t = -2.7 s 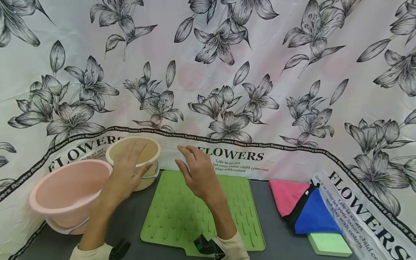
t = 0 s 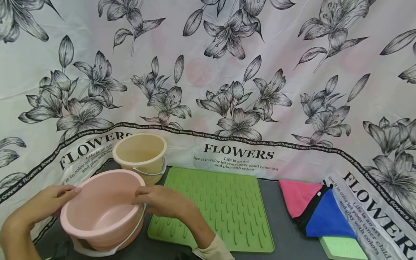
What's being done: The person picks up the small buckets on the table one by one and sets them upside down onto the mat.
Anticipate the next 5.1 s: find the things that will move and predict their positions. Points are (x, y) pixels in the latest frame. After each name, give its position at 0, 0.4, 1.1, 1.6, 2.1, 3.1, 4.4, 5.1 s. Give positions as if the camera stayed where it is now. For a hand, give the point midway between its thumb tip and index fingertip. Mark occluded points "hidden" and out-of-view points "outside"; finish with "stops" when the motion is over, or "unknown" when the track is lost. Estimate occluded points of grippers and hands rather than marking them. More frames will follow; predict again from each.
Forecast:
pink bucket: (103, 209) (112, 204) (175, 194) (186, 177) (181, 186) (193, 191) (186, 177) (188, 172)
left hand: (87, 189) (90, 180) (144, 164) (157, 151) (159, 152) (161, 148) (160, 149) (163, 153)
right hand: (142, 210) (152, 203) (216, 174) (227, 173) (226, 169) (244, 161) (231, 159) (230, 157)

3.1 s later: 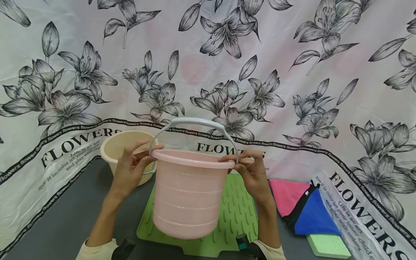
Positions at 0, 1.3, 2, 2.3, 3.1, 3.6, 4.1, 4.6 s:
pink bucket: (189, 192) (182, 177) (184, 172) (188, 169) (192, 162) (203, 150) (191, 163) (181, 175)
left hand: (155, 147) (153, 148) (155, 152) (158, 154) (163, 154) (181, 153) (177, 154) (173, 166)
right hand: (240, 161) (227, 159) (225, 157) (226, 157) (235, 148) (237, 148) (206, 157) (195, 168)

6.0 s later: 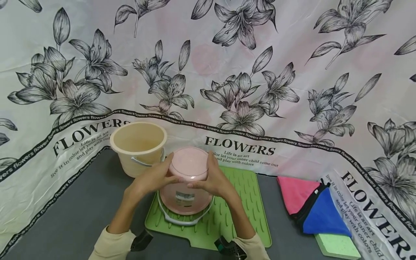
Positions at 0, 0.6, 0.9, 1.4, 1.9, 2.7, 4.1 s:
cream bucket: (139, 149) (139, 149) (139, 149) (140, 154) (132, 174) (126, 178) (164, 221)
left hand: (184, 164) (142, 137) (120, 139) (119, 142) (107, 153) (105, 166) (134, 162)
right hand: (202, 165) (203, 165) (202, 165) (200, 165) (200, 164) (200, 164) (216, 179)

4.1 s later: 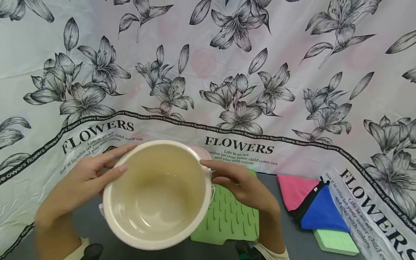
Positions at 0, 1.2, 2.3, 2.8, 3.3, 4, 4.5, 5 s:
cream bucket: (158, 195) (248, 183) (252, 190) (259, 171) (253, 198) (245, 179) (252, 149) hidden
left hand: (135, 156) (215, 160) (219, 146) (224, 154) (226, 152) (215, 144) (213, 142) unknown
right hand: (211, 171) (296, 177) (304, 170) (305, 168) (298, 167) (276, 178) (271, 173) unknown

